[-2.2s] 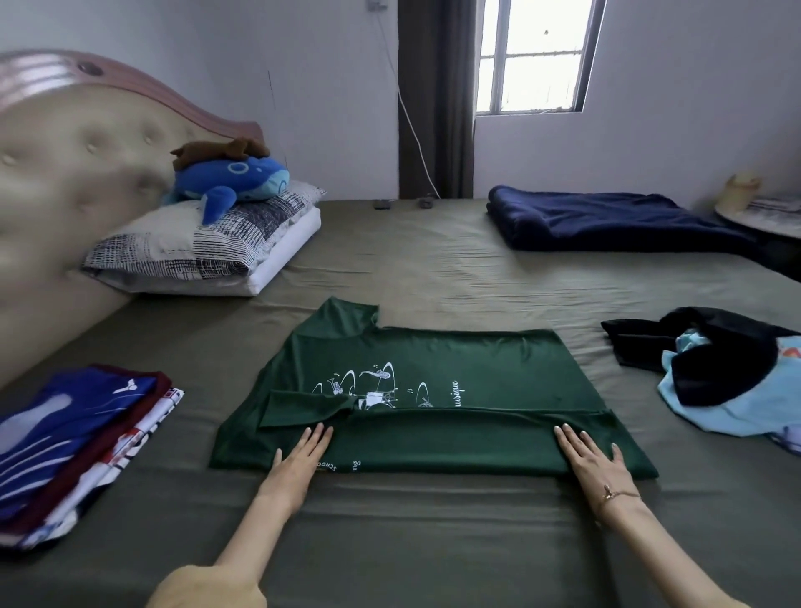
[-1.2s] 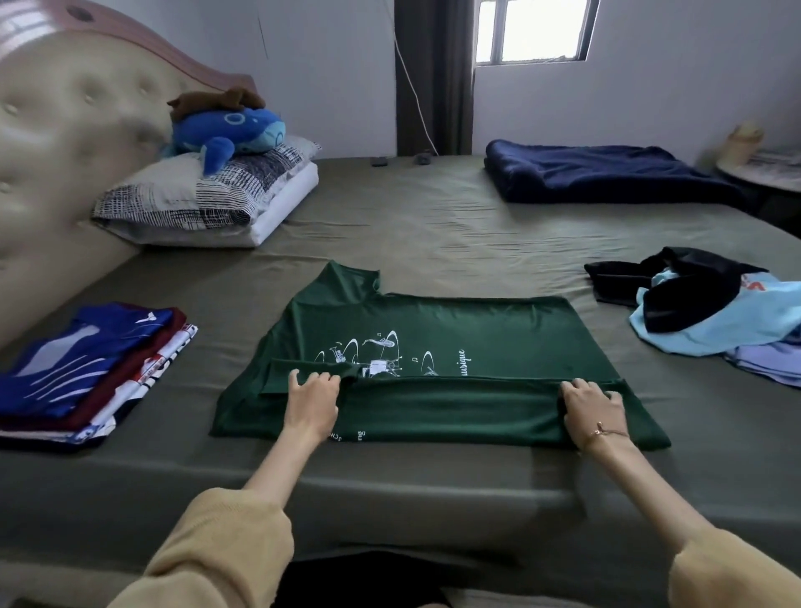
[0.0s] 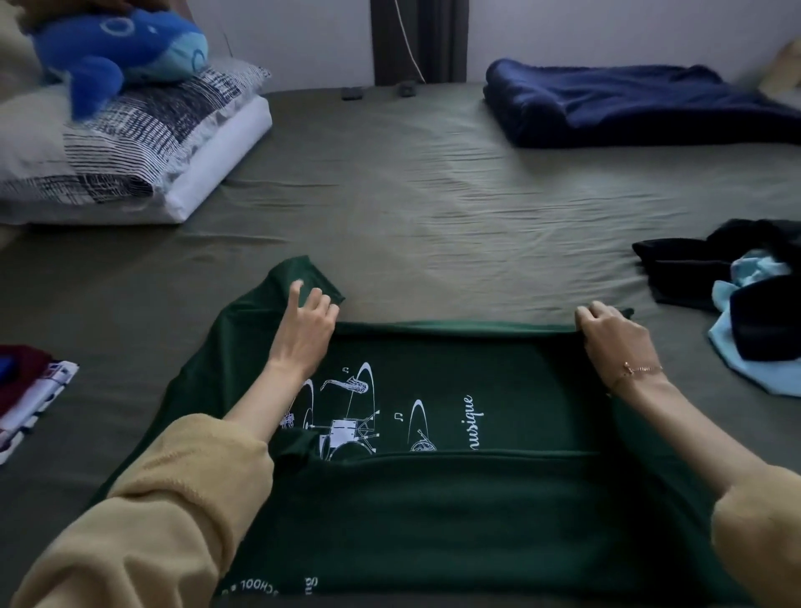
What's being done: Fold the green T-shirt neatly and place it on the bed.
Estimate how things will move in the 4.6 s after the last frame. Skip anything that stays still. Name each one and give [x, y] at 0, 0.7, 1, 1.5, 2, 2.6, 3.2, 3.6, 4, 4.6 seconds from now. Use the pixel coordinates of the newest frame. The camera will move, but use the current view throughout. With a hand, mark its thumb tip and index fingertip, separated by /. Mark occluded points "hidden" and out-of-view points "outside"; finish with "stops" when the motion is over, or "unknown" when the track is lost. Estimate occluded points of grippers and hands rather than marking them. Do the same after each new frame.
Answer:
green T-shirt: [432, 439] [421, 446] [426, 450] [433, 464] [431, 469] [377, 451] [375, 465] [365, 463] [359, 467] [372, 464]
left hand: [316, 336]/[320, 326] [279, 421]/[301, 396] [279, 442]/[294, 417] [367, 447]/[368, 404] [260, 433]/[269, 396] [188, 432]/[213, 442] [176, 423]/[173, 432] [149, 454]/[140, 446] [159, 428]/[164, 441] [168, 441]/[162, 453]
right hand: [602, 332]/[587, 326] [661, 434]/[635, 424] [664, 451]/[642, 443] [585, 448]/[596, 399] [428, 422]/[422, 388] [266, 373]/[307, 367] [206, 489]/[199, 466] [199, 450]/[198, 427] [215, 407]/[238, 370] [276, 408]/[296, 371]

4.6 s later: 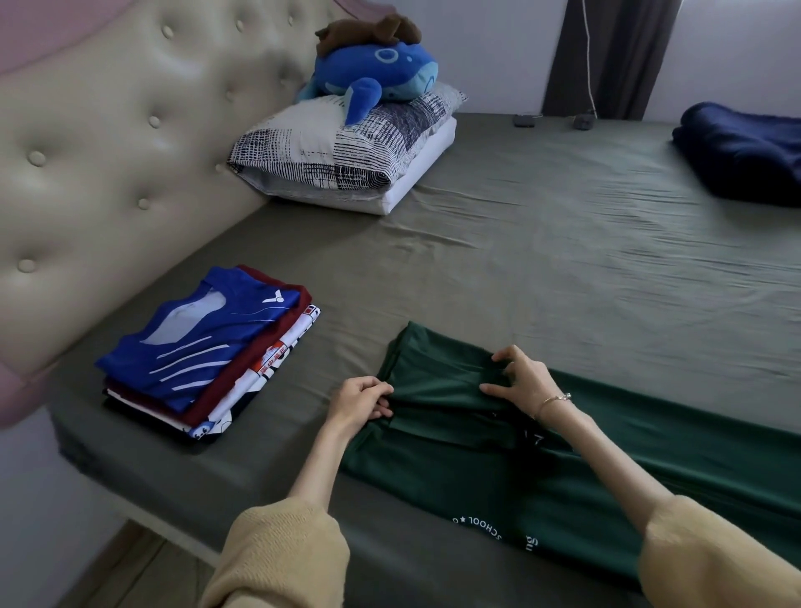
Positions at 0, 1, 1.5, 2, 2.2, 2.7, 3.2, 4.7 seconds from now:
green T-shirt: [563, 464] [599, 474] [608, 487] [636, 488] [638, 488] [592, 472] [571, 467] [477, 437]
left hand: [388, 387]/[389, 394] [385, 383]/[374, 373] [496, 407]/[500, 403] [566, 428]/[569, 405] [628, 451]/[632, 431] [726, 499]/[750, 478] [568, 431]/[578, 420] [382, 398]/[389, 380]
right hand: [479, 387]/[494, 361] [505, 386]/[520, 399] [574, 448]/[564, 433] [702, 466]/[697, 453] outside outside [725, 450]/[728, 442] [508, 398]/[502, 379]

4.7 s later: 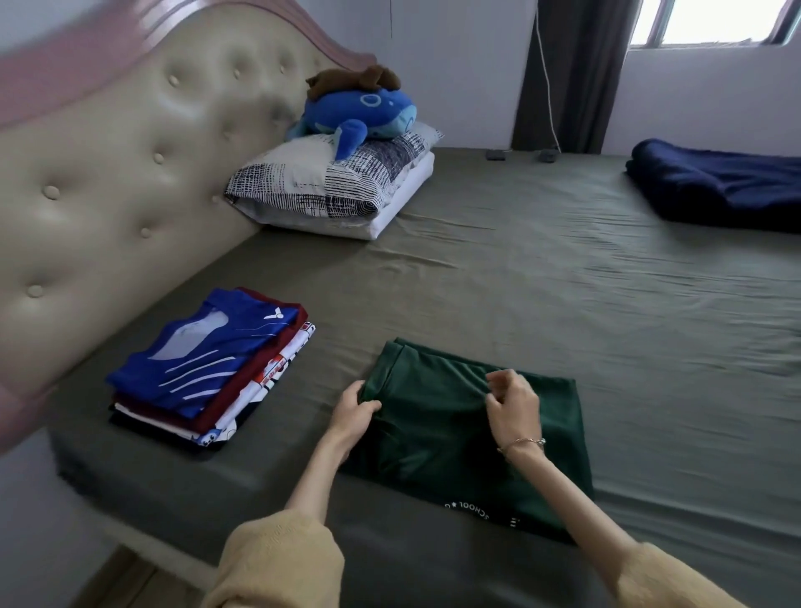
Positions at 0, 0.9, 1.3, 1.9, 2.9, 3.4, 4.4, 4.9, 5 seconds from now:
green T-shirt: [466, 436] [467, 436] [491, 446] [706, 516] [652, 499] [644, 495] [700, 350] [661, 476] [673, 484]
left hand: [377, 404]/[383, 387] [418, 410]/[402, 377] [505, 432]/[498, 388] [744, 532]/[752, 479] [602, 425]/[624, 459] [585, 430]/[585, 456] [629, 338]/[623, 322] [562, 476]/[580, 473] [563, 461]/[580, 465]
right hand: [491, 397]/[485, 380] [559, 417]/[582, 438] [598, 429]/[612, 434] outside [612, 452]/[624, 445] [691, 457]/[691, 436] [751, 360]/[763, 326] [780, 556]/[721, 536] [798, 566]/[751, 562]

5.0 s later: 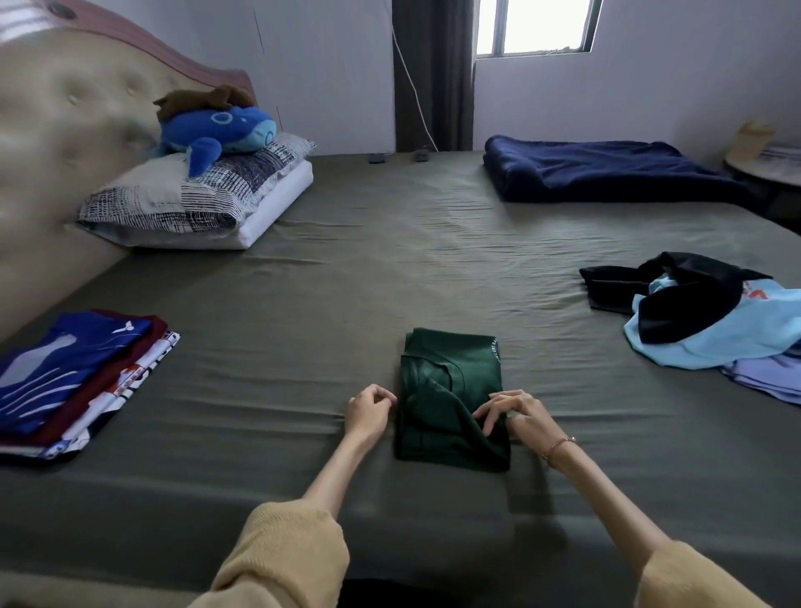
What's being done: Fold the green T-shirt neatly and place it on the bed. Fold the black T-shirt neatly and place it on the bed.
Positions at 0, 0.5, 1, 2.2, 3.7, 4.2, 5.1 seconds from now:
green T-shirt: [452, 399] [453, 399] [449, 401] [163, 378] [165, 393] stops
black T-shirt: [678, 295] [678, 295] [678, 295] [678, 295] [678, 295] [678, 295] [712, 296]
left hand: [384, 402]/[395, 402] [422, 411]/[396, 405] [428, 426]/[410, 418] [94, 415]/[89, 401] [270, 362]/[271, 358] [528, 357]/[534, 357] [678, 349]/[666, 346]
right hand: [513, 431]/[483, 436] [490, 418]/[479, 406] [469, 383]/[473, 391] [189, 337]/[210, 335] [365, 356]/[361, 357] [638, 372]/[630, 369] [689, 384]/[691, 366]

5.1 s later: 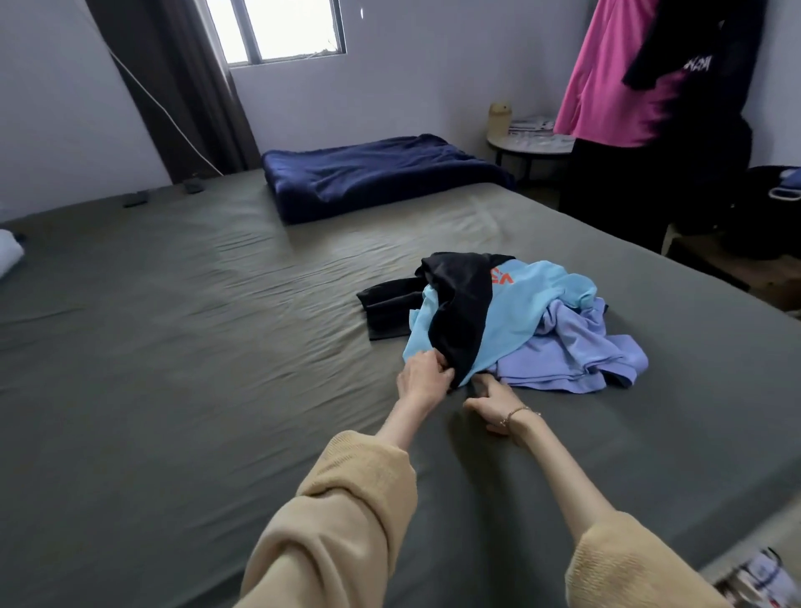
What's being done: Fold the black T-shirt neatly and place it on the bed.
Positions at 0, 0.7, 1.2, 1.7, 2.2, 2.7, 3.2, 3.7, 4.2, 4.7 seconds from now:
black T-shirt: [453, 307] [439, 305] [350, 379] [319, 400] [292, 432] [253, 437] [251, 405] [213, 405] [225, 429] [217, 375]
left hand: [449, 365]/[442, 361] [349, 415]/[366, 411] outside outside [177, 498]/[192, 510] [80, 392]/[115, 393] outside outside [40, 579]/[60, 540] outside
right hand: [465, 402]/[467, 376] [461, 397]/[454, 394] [298, 432]/[316, 431] [178, 503]/[194, 507] [233, 479]/[231, 487] [182, 484]/[220, 444] [159, 399]/[186, 405] [254, 384]/[261, 356] [143, 524]/[151, 552] [229, 345]/[275, 341]

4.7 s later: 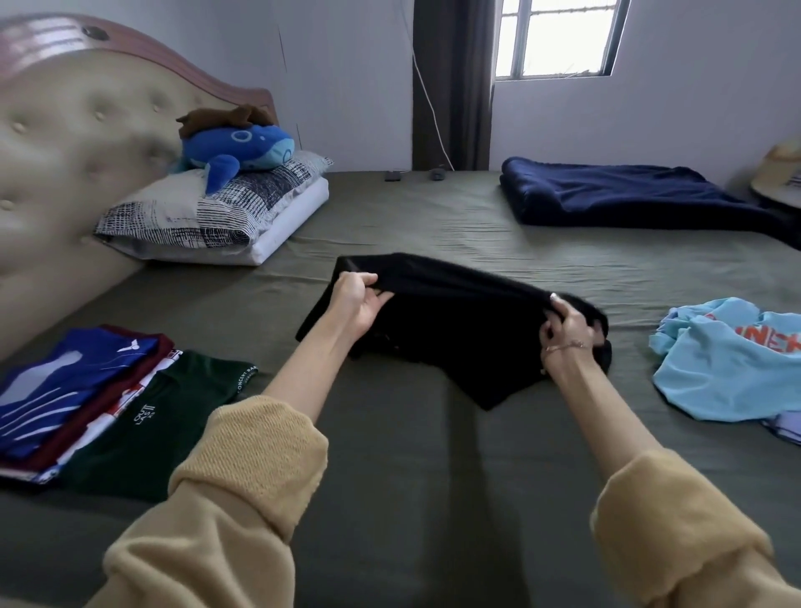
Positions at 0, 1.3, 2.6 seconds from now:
black T-shirt: [463, 323] [467, 383] [427, 179]
left hand: [378, 285]/[389, 266] [371, 375]/[378, 377] [307, 85]/[300, 74]
right hand: [548, 297]/[575, 308] [567, 401]/[573, 399] [608, 103]/[615, 100]

